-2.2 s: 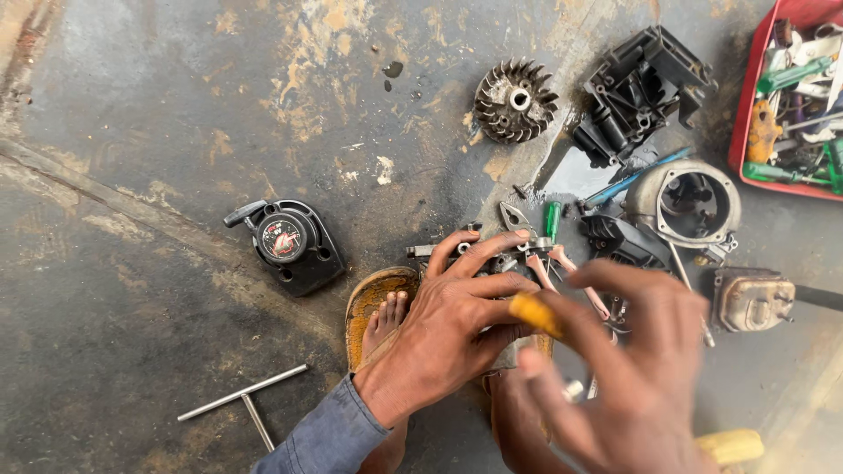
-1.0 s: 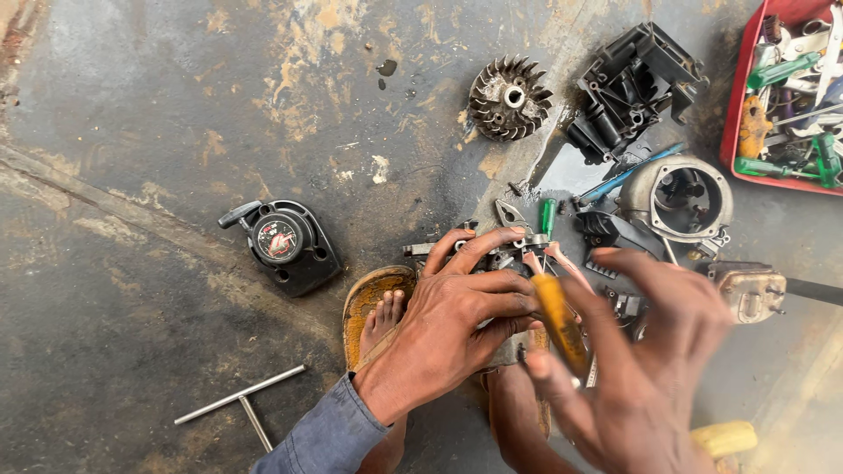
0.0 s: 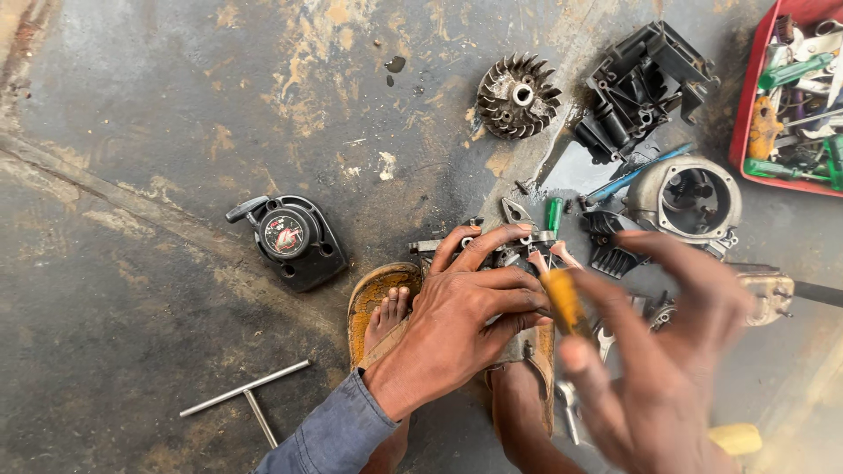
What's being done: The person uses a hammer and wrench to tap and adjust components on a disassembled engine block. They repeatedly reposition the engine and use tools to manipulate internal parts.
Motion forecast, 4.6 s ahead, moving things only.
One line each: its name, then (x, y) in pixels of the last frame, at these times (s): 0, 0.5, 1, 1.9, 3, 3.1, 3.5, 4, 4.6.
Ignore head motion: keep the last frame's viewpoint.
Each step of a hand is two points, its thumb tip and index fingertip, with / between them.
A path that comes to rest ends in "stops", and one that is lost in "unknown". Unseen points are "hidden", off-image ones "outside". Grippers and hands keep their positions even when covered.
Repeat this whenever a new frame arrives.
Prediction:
yellow T-handle wrench: (566, 308) (569, 327) (573, 324) (567, 327) (572, 307) (556, 322) (572, 306) (552, 312) (574, 321)
left hand: (535, 328)/(546, 309) (530, 327)/(544, 310) (532, 324)/(543, 309) (524, 325)/(546, 306) (525, 321)/(540, 306) (519, 323)/(537, 309) (533, 322)/(541, 305) (520, 319)/(546, 305) (529, 323)/(537, 314)
right hand: (573, 342)/(585, 291) (618, 355)/(602, 283) (577, 303)/(620, 266) (557, 358)/(585, 304) (558, 330)/(581, 275) (525, 369)/(556, 297) (550, 322)/(577, 264) (545, 358)/(564, 309) (548, 422)/(555, 351)

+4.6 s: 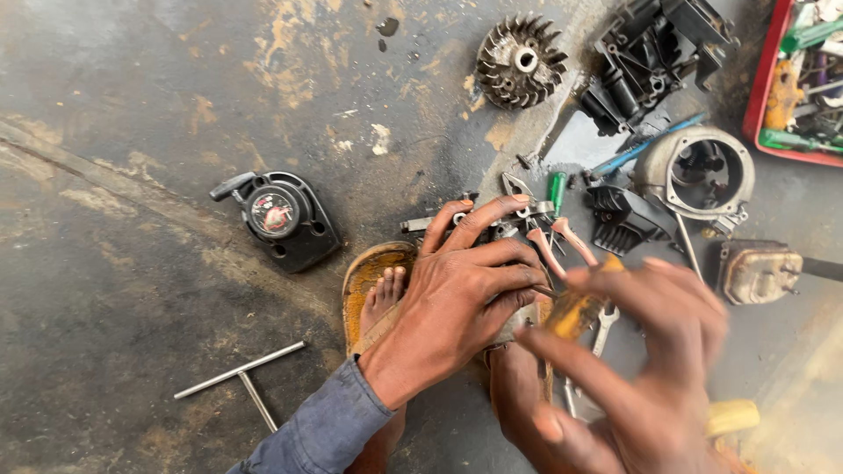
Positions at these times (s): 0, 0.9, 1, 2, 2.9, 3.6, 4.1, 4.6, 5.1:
left hand: (528, 304)/(537, 295) (535, 302)/(537, 289) (535, 299)/(539, 285) (526, 298)/(542, 282) (533, 302)/(544, 282) (540, 297)/(539, 285) (529, 301)/(536, 287) (533, 299)/(562, 261) (546, 300)/(531, 279)
right hand: (547, 411)/(555, 334) (574, 390)/(553, 326) (629, 345)/(596, 291) (586, 341)/(592, 283) (585, 350)/(587, 293) (597, 327)/(602, 290) (543, 352)/(553, 313) (573, 343)/(573, 298) (693, 297)/(685, 273)

